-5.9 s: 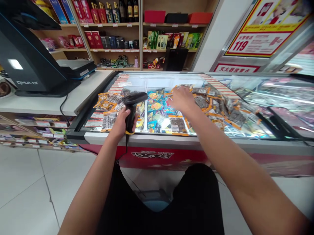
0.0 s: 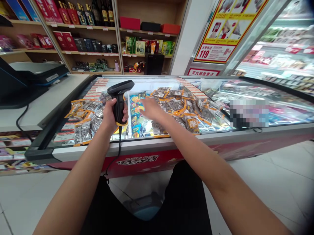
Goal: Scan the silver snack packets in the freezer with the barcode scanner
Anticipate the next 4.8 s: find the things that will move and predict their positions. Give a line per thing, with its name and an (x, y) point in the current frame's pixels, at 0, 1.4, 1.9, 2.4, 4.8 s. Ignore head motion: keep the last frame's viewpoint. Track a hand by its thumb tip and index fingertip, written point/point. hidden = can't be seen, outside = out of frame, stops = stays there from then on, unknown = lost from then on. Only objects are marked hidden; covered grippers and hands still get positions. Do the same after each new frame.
black handheld barcode scanner: (119, 96) (131, 103) (118, 96) (117, 96) (124, 97)
silver snack packet with orange edges: hidden (150, 99) (141, 111) hidden hidden
left hand: (117, 92)/(122, 103) (132, 101)/(130, 112) (115, 91)/(121, 104) (114, 92)/(119, 103) (122, 94)/(125, 108)

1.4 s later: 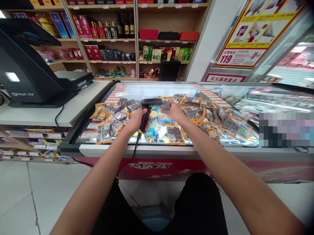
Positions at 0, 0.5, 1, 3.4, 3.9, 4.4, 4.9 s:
black handheld barcode scanner: (149, 109) (137, 101) (137, 101) (143, 103) (152, 110) (154, 113) (141, 102)
silver snack packet with orange edges: (166, 105) (156, 116) hidden hidden hidden hidden hidden
silver snack packet with orange edges: hidden hidden hidden (189, 110) (177, 96) (175, 98) hidden
left hand: (150, 107)/(147, 117) (136, 97)/(140, 109) (134, 98)/(138, 108) (142, 100)/(143, 113) (153, 113)/(149, 117) (154, 115)/(151, 118) (139, 101)/(142, 112)
right hand: (160, 111)/(162, 107) (152, 114)/(160, 110) unknown

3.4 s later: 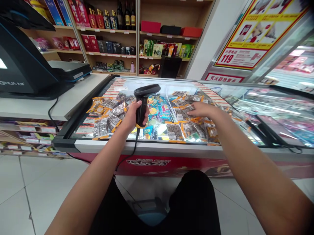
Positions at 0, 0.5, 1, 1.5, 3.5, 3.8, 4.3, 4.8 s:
black handheld barcode scanner: (144, 99) (153, 106) (155, 109) (142, 97) (147, 101) (148, 101) (151, 104) (151, 104)
silver snack packet with orange edges: (189, 108) (179, 93) (176, 95) hidden hidden hidden hidden hidden
silver snack packet with orange edges: (175, 132) (175, 132) (175, 132) (175, 132) (175, 132) (177, 131) (175, 102) (173, 101)
left hand: (144, 95)/(143, 109) (155, 109)/(150, 113) (156, 111)/(152, 114) (140, 96)/(142, 107) (148, 101)/(146, 111) (149, 102)/(146, 114) (154, 106)/(148, 114) (153, 105)/(148, 113)
right hand: (186, 113)/(188, 109) (171, 94)/(175, 96) (167, 96)/(172, 98) (140, 118)/(138, 112) unknown

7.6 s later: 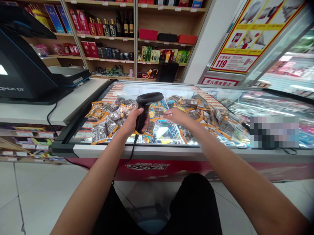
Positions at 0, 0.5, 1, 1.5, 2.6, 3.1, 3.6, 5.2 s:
black handheld barcode scanner: (146, 106) (139, 100) (143, 103) (149, 108) (155, 116) (141, 102) (142, 102) (151, 110)
silver snack packet with orange edges: hidden (188, 133) (188, 133) (185, 129) (171, 102) (158, 117) (146, 127) hidden
left hand: (147, 107)/(146, 112) (138, 99)/(142, 110) (142, 103)/(145, 111) (149, 110)/(148, 115) (158, 116)/(151, 129) (142, 103)/(142, 109) (144, 104)/(143, 112) (154, 113)/(148, 116)

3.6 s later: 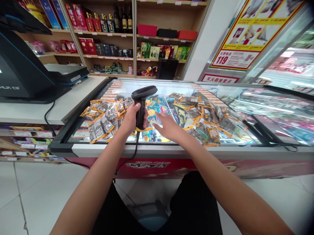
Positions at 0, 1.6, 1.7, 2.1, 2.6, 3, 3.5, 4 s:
black handheld barcode scanner: (142, 100) (151, 109) (150, 107) (149, 106) (148, 107) (148, 106) (154, 113) (155, 112)
silver snack packet with orange edges: hidden hidden (167, 112) (153, 122) (152, 124) (152, 124) hidden hidden
silver snack packet with orange edges: hidden hidden hidden (176, 97) (173, 97) (166, 95) (169, 98) (168, 99)
left hand: (144, 102)/(143, 110) (154, 111)/(148, 114) (153, 109)/(146, 113) (152, 108)/(147, 112) (151, 109)/(145, 113) (151, 107)/(146, 113) (157, 116)/(150, 118) (156, 116)/(151, 118)

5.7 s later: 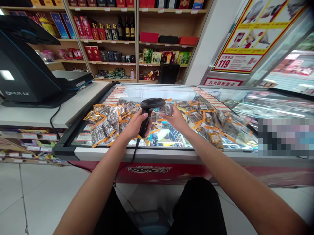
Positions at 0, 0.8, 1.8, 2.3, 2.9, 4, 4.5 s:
silver snack packet with orange edges: (168, 108) (160, 124) (160, 124) (160, 124) (160, 124) hidden hidden
silver snack packet with orange edges: (183, 104) (178, 105) (176, 107) (169, 102) hidden (164, 138) (164, 138)
silver snack packet with orange edges: hidden hidden hidden hidden hidden (220, 122) (177, 105)
right hand: (156, 115)/(161, 108) (178, 106)/(177, 104) (173, 111)/(179, 109) (170, 103)/(171, 104) unknown

